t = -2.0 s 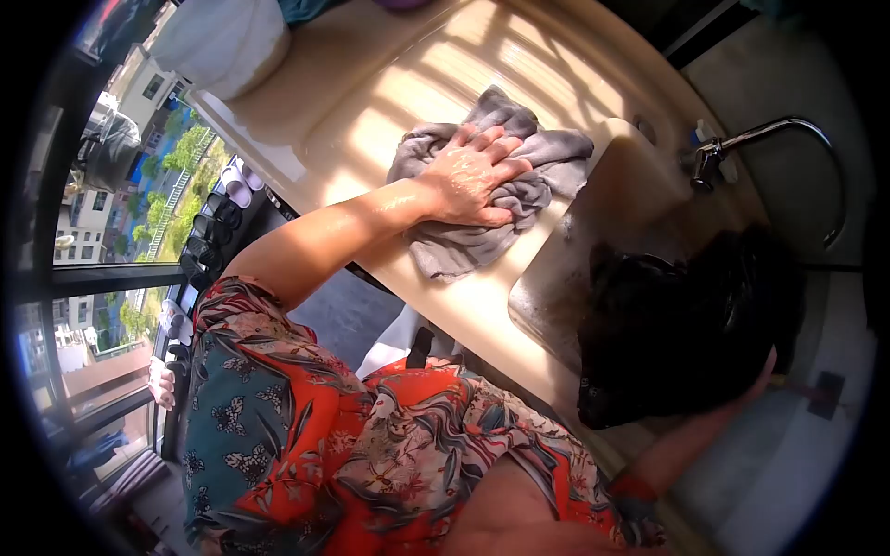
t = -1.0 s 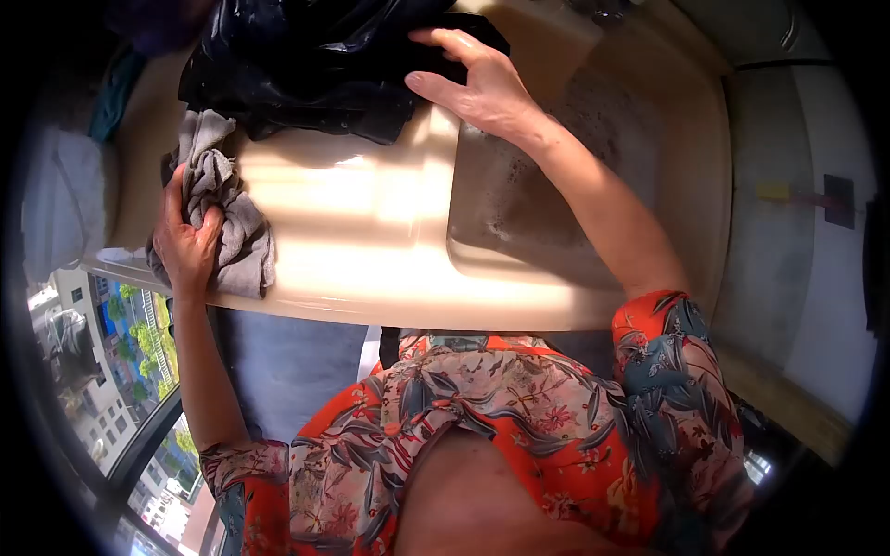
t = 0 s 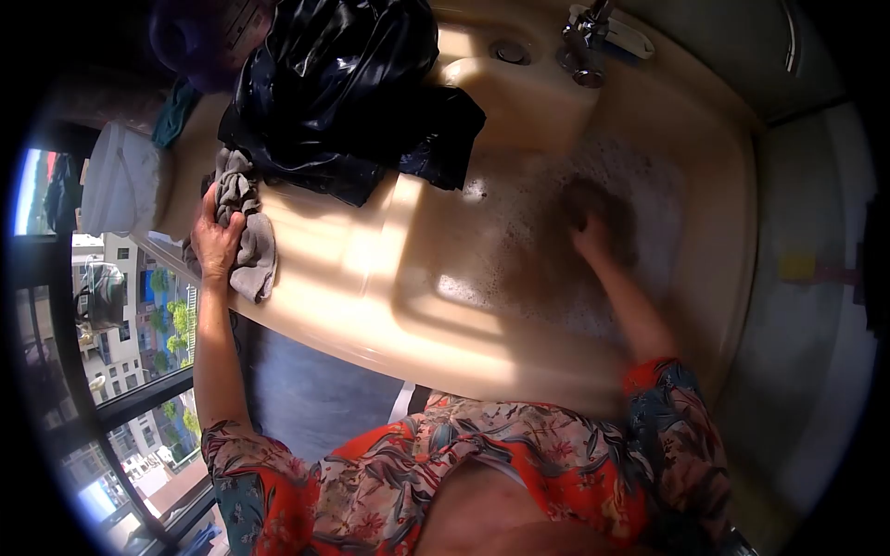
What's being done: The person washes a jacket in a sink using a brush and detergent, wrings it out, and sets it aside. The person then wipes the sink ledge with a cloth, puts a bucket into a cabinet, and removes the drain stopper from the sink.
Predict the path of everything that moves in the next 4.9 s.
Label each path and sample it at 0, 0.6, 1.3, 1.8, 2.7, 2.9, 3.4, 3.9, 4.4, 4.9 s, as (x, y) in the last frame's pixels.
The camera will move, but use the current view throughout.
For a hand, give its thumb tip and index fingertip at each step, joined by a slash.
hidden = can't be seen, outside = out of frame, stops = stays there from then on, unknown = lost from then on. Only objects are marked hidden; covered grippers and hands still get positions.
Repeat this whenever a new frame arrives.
grey cloth: (242, 222) (256, 218) (212, 144) hidden hidden hidden hidden (230, 48) stops
round metal drain stopper: (578, 211) (478, 16) (411, 22) stops
left hand: (240, 212)/(220, 182) (235, 213)/(215, 184) (169, 148)/(159, 120) (290, 1)/outside (547, 249)/(552, 239) (494, 256)/(495, 242) (436, 232)/(439, 227) (440, 233)/(444, 225) (454, 231)/(455, 215) (418, 302)/(442, 267)
right hand: (573, 222)/(580, 208) (473, 18)/(481, 5) (591, 292)/(592, 279) (604, 309)/(601, 303) (621, 262)/(626, 253) (555, 285)/(558, 274) (508, 252)/(513, 242) (517, 250)/(516, 241) (517, 251)/(511, 236) (416, 260)/(408, 245)

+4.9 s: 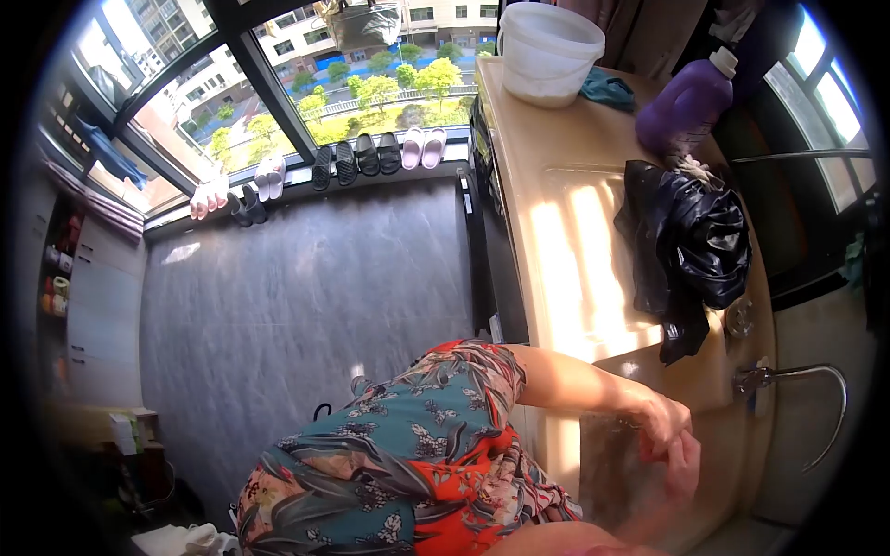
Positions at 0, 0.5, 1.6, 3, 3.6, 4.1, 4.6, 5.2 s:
white plastic bucket: (548, 56) (547, 53) (530, 42) (402, 385) (482, 423) (591, 426) hidden hidden
cream cabinet door: hidden (538, 411) (538, 411) (538, 411) (522, 535) outside (506, 489) (576, 490)
left hand: (651, 454)/(668, 452) (602, 65)/(601, 55) (476, 57)/(469, 54) (372, 393)/(371, 380) (451, 415)/(450, 400) (564, 426)/(557, 410) (412, 385)/(415, 383) (282, 272)/(289, 271)
right hand: (671, 440)/(667, 427) (615, 449)/(618, 443) (589, 460)/(595, 451) (555, 501)/(558, 496) (447, 546)/(444, 549) outside (427, 482)/(421, 481) (559, 387)/(551, 384)

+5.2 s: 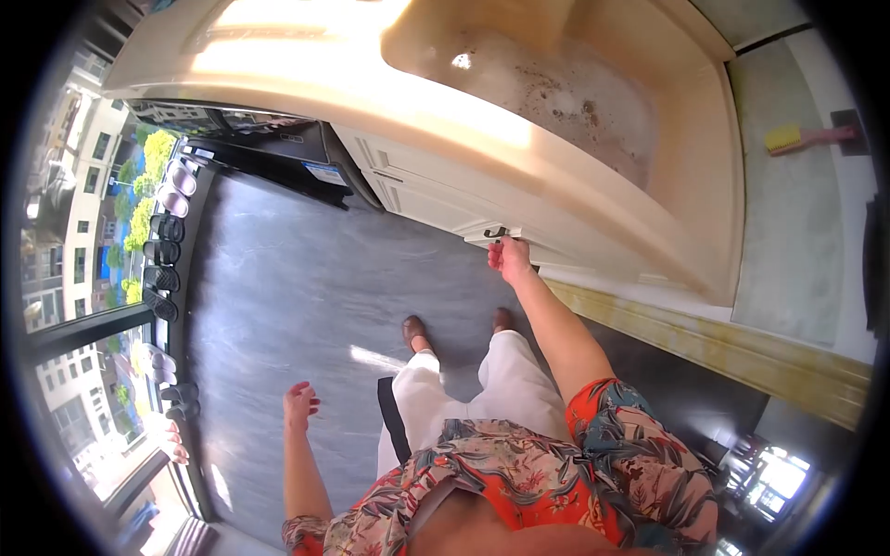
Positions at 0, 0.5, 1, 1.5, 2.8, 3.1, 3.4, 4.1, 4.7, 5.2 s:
left hand: (312, 391)/(310, 385) (255, 142)/(259, 116) (350, 36)/(348, 39) (355, 41)/(350, 49) (416, 33)/outside (389, 45)/(339, 7) (367, 52)/(324, 14) (366, 49)/(316, 13) (385, 44)/(332, 3) (391, 43)/(337, 2)
right hand: (502, 236)/(496, 240) (512, 249)/(507, 249) (750, 231)/(741, 207) unknown

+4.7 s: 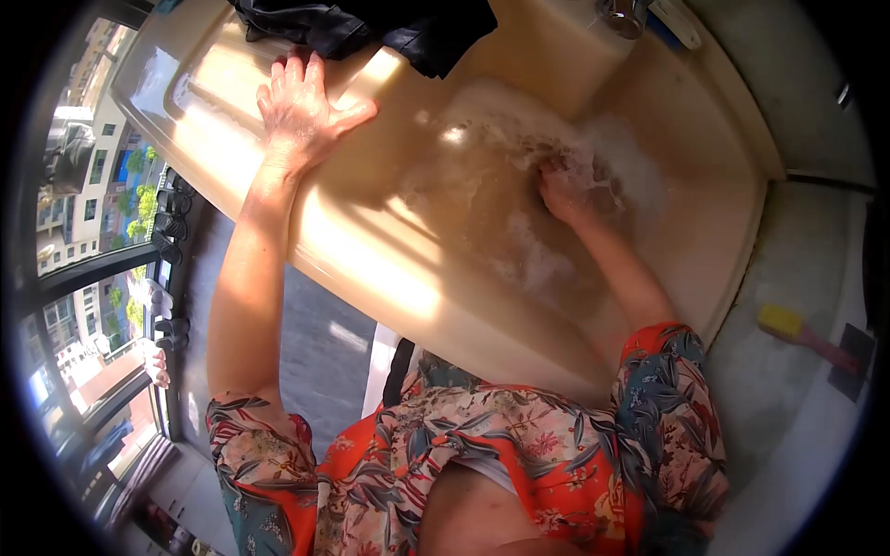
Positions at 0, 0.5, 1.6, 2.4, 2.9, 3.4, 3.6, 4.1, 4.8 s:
metal drain strainer basket: (549, 183) (549, 183) (549, 183) (549, 183) (542, 175) (563, 186) (574, 187) (583, 188) (588, 197)
right hand: (526, 180)/(531, 172) (493, 176)/(490, 153) (588, 213)/(595, 206) (576, 207)/(578, 196) (531, 173)/(532, 173) (569, 170)/(566, 172) (582, 169)/(579, 171) (601, 169)/(594, 166) (588, 182)/(581, 170)

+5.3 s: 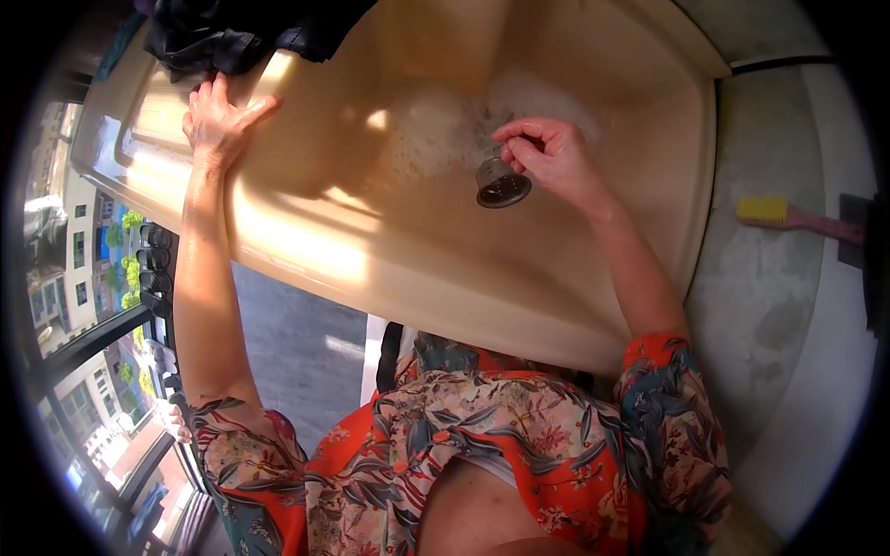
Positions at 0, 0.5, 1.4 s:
metal drain strainer basket: (502, 182) (464, 175) (483, 139)
right hand: (512, 144)/(497, 140) (480, 189)/(484, 180) (497, 149)/(498, 152)

